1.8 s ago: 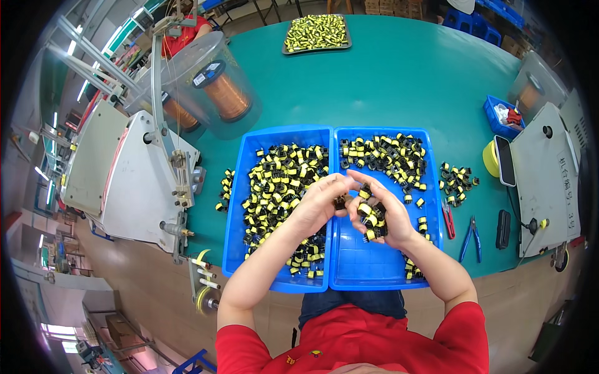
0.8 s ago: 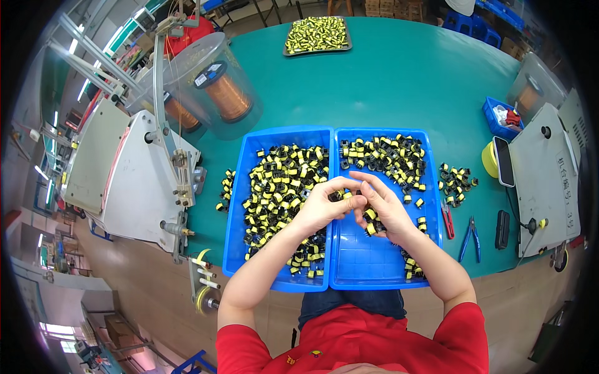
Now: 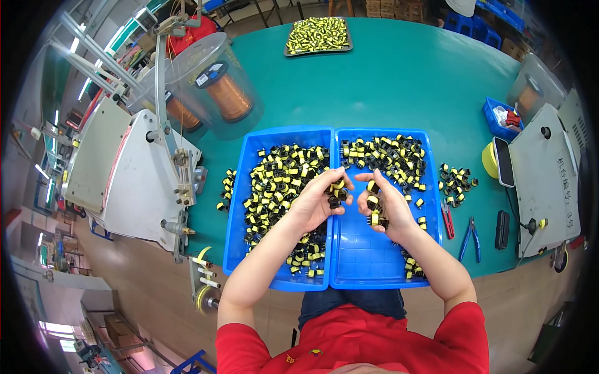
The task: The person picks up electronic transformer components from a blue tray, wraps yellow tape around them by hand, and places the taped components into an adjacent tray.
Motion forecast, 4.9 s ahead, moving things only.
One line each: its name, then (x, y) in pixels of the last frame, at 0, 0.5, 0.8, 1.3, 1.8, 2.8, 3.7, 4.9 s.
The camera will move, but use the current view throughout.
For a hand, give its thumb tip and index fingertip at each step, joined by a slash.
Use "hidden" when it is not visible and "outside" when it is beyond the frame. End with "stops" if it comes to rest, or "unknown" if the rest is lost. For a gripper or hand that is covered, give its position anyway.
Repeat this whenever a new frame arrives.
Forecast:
handful of yellow-and-black transformer components: (375, 206) (370, 213) (371, 206) (362, 220) (366, 217) (363, 208) (368, 183) hidden
left hand: (339, 170)/(347, 179) (361, 198)/(361, 186) (351, 197)/(349, 181) (309, 220)/(311, 210) (350, 200)/(358, 184) (345, 179)/(352, 174) (341, 173)/(353, 186) (328, 226)/(330, 229)
right hand: (379, 170)/(357, 175) (375, 175)/(356, 169) (373, 180)/(356, 182) (361, 192)/(340, 198) (370, 182)/(349, 178) (367, 190)/(353, 191) (367, 187)/(364, 167) (391, 176)/(404, 152)

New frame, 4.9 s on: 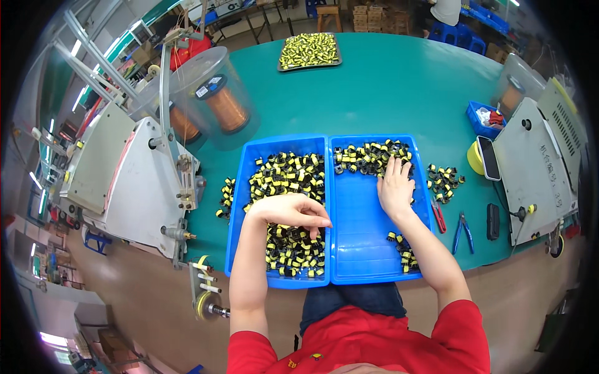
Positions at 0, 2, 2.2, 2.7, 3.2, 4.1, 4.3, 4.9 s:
handful of yellow-and-black transformer components: (397, 168) (358, 194) (358, 192) (351, 195) (364, 202) (383, 182) (381, 184) (384, 180)
left hand: (326, 223)/(328, 228) (328, 172)/(335, 180) (330, 174)/(337, 182) (332, 175)/(339, 183) (343, 194)/(352, 175) (338, 179)/(344, 172) (358, 198)/(357, 196) (362, 207)/(357, 189)
right hand: (382, 179)/(393, 156) (349, 200)/(356, 187) (351, 197)/(358, 186) (346, 204)/(349, 193) (354, 186)/(349, 189) (390, 157)/(371, 154) (389, 160)/(370, 157) (395, 159)/(379, 152)

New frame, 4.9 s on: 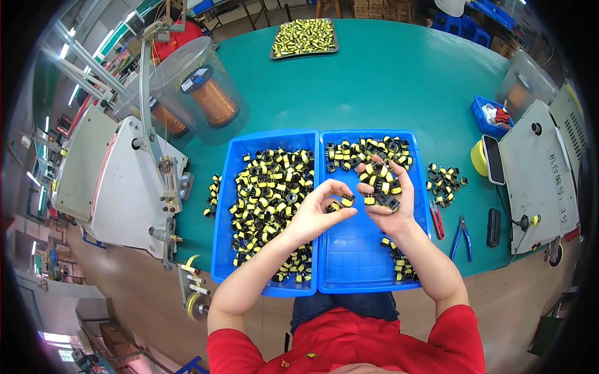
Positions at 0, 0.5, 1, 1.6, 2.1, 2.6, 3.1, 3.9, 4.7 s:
handful of yellow-and-black transformer components: (380, 184) (369, 194) (369, 193) (366, 201) (364, 206) (361, 211) (354, 215) (355, 211) (357, 210)
left hand: (354, 213)/(350, 193) (358, 210)/(337, 198) (333, 183)/(337, 184) (323, 177)/(335, 187) (341, 189)/(336, 183) (332, 185)/(335, 183) (274, 211)/(279, 195) (325, 181)/(337, 170) (337, 191)/(341, 170)
right hand: (393, 161)/(375, 153) (385, 169)/(361, 166) (378, 168)/(353, 166) (371, 168)/(340, 172) (369, 172)/(336, 172) (365, 174)/(335, 172) (351, 184)/(334, 204) (357, 181)/(338, 196) (356, 192)/(339, 190)

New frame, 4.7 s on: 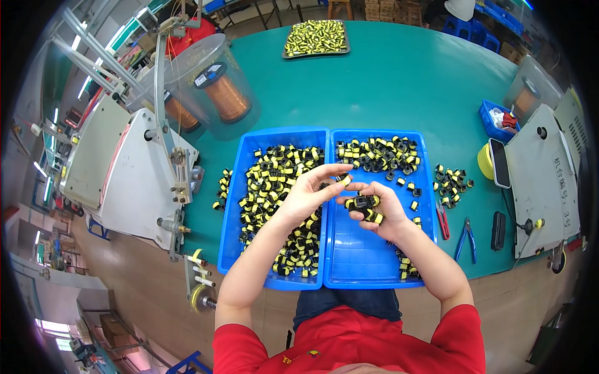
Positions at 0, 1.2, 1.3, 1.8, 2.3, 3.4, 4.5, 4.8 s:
handful of yellow-and-black transformer components: (364, 207) (371, 198) (372, 197) (375, 202) (373, 198) (367, 210) hidden hidden
left hand: (345, 186)/(349, 167) (333, 173)/(341, 177) (331, 172)/(339, 182) (348, 186)/(347, 181) (336, 175)/(344, 178) (348, 184)/(352, 185) (291, 181)/(281, 180) (351, 204)/(344, 184)
right hand: (364, 189)/(347, 186) (370, 186)/(363, 171) (372, 187)/(364, 169) (373, 192)/(358, 170) (373, 175)/(355, 175) (363, 178)/(344, 175) (345, 202)/(348, 187) (349, 203)/(350, 187)

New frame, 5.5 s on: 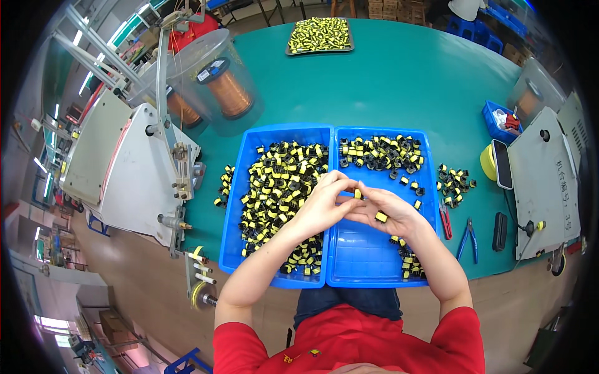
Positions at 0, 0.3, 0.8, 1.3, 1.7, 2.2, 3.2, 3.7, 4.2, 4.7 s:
black transformer bobbin with yellow tape: (381, 217) (376, 198) (367, 175) (373, 175) (371, 181) (359, 186) (353, 180) (356, 178) (356, 183) (346, 186)
left hand: (359, 202)/(357, 186) (353, 184)/(352, 172) (346, 173)/(358, 169) (343, 175)/(360, 170) (342, 169)/(358, 168) (323, 154)/(333, 150) (337, 175)/(339, 162) (354, 183)/(354, 169) stops
right hand: (362, 182)/(346, 187) (377, 178)/(362, 181) (367, 178)/(365, 166) (369, 176)/(367, 165) (378, 167)/(356, 171) (365, 180)/(352, 179) (359, 186)/(352, 171) (362, 185)/(358, 168) (362, 188)/(364, 187) (366, 185)/(365, 191)

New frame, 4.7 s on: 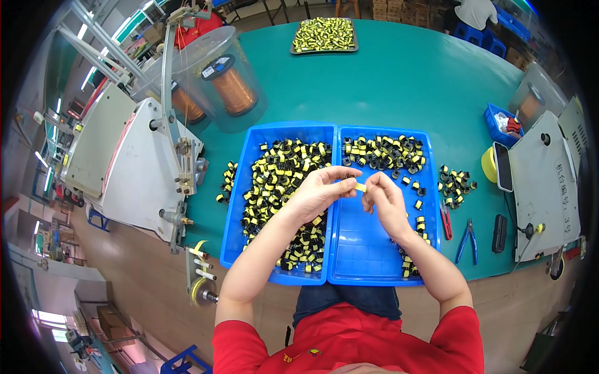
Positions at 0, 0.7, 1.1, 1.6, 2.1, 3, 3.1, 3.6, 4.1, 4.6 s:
black transformer bobbin with yellow tape: (347, 184) (343, 185) (338, 178) (353, 188) (360, 188) stops
strip of yellow tape: (360, 187) (360, 188) (361, 184) (383, 186) stops
left hand: (352, 182)/(355, 169) (350, 189)/(349, 174) (346, 179)/(345, 167) (354, 193)/(356, 177) (356, 190)/(361, 176) (355, 181)/(367, 176) (354, 182)/(367, 177) (361, 185)/(372, 173) (362, 187)/(369, 178) (364, 188)/(371, 177)
right hand: (367, 184)/(366, 190) (375, 179)/(373, 190) (376, 180)/(375, 188) (363, 185)/(388, 185) (368, 180)/(387, 186) (372, 177)/(382, 186) stops

